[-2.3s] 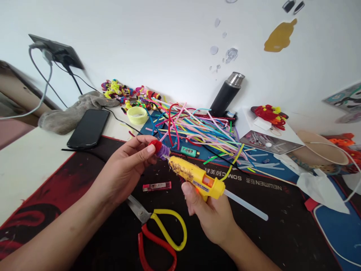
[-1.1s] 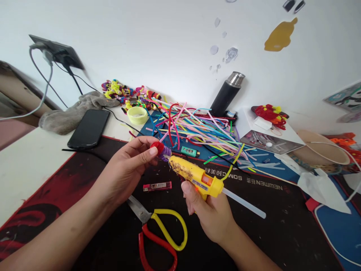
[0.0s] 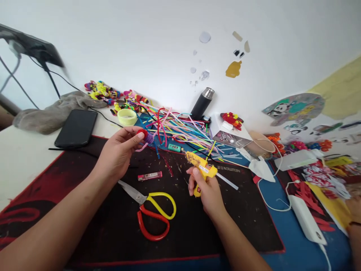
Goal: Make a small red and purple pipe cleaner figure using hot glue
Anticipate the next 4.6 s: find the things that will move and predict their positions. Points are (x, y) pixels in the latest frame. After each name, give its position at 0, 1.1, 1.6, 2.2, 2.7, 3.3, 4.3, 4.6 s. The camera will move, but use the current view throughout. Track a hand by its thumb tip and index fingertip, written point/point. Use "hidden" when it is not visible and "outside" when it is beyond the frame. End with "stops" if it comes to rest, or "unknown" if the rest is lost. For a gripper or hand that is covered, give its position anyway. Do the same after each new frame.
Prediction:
red and purple pipe cleaner figure: (146, 136) (144, 134) (139, 131) (138, 130) (139, 130) (139, 131) (151, 145) (156, 149)
yellow hot glue gun: (203, 168) (191, 174) (192, 163) stops
left hand: (147, 133)/(143, 130) (145, 131)/(140, 129) (139, 126)/(133, 125) (138, 124)/(135, 125) (138, 125)/(136, 125) (138, 125)/(137, 125) (155, 137)/(153, 136) (159, 142)/(158, 141)
right hand: (191, 167)/(185, 175) (195, 182)/(195, 172) (168, 172)/(168, 173) (149, 158)/(148, 160) (146, 157)/(146, 160) (145, 156)/(146, 159) (165, 160)/(162, 161) (165, 156)/(161, 158)

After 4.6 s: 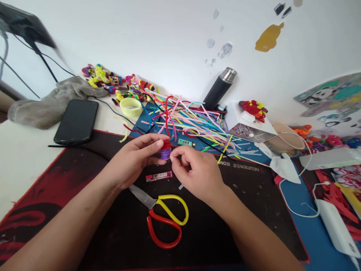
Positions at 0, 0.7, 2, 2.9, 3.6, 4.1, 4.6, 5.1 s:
left hand: (169, 142)/(168, 139) (172, 155)/(174, 143) (175, 160)/(176, 145) (173, 156)/(173, 142) (174, 155)/(173, 143) (170, 151)/(173, 142) stops

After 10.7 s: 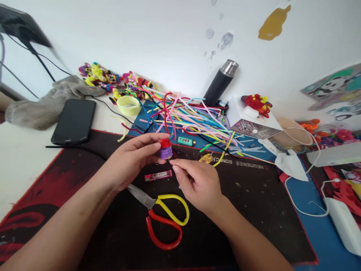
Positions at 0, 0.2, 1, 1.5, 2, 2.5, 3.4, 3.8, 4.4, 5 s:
red and purple pipe cleaner figure: (166, 149) (157, 140) (140, 129) (141, 131) (140, 137) (154, 155) (166, 161) (168, 166) (167, 171) (162, 168)
left hand: (166, 144)/(169, 137) (154, 134)/(158, 128) (130, 118)/(137, 115) (132, 118)/(140, 116) (132, 114)/(145, 122) (161, 143)/(169, 141) (179, 159)/(177, 151) (184, 161)/(180, 158) (184, 161)/(177, 164) (182, 159)/(172, 161)
right hand: (175, 166)/(167, 164) (174, 165)/(167, 165) (148, 155)/(150, 156) (146, 156)/(150, 157) (159, 150)/(160, 154) (176, 145)/(178, 149) (187, 148)/(188, 154) (179, 153)/(180, 158) (177, 154)/(179, 160) (188, 149)/(189, 158)

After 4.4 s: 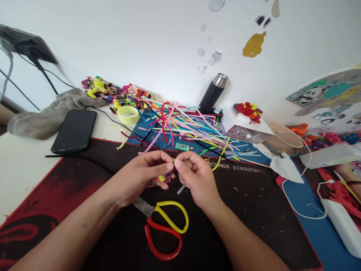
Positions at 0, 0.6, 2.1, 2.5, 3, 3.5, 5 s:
red and purple pipe cleaner figure: (165, 175) (160, 172) (158, 165) (158, 165) (159, 166) stops
left hand: (181, 164)/(175, 168) (179, 162)/(170, 166) (179, 162)/(169, 165) (178, 163)/(168, 166) (178, 162)/(168, 166) (178, 163)/(168, 167) (182, 169)/(174, 172)
right hand: (174, 158)/(177, 165) (184, 153)/(187, 162) (181, 156)/(184, 168) (179, 156)/(183, 168) (176, 163)/(175, 162) (176, 164)/(174, 164) (175, 164)/(172, 167)

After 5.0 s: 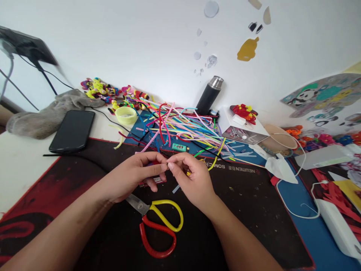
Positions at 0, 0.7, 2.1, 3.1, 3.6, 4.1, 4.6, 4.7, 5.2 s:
red and purple pipe cleaner figure: (153, 167) hidden hidden (161, 156) (162, 157) (164, 158) (166, 160) stops
left hand: (176, 167)/(169, 171) (176, 167)/(170, 171) (174, 167)/(168, 173) (169, 166)/(166, 144) (170, 168)/(168, 148) (170, 169)/(172, 147) (170, 168)/(174, 150) stops
right hand: (170, 163)/(168, 166) (170, 164)/(168, 166) (170, 166)/(168, 170) (178, 157)/(179, 160) (177, 158)/(178, 162) (173, 161)/(173, 165) stops

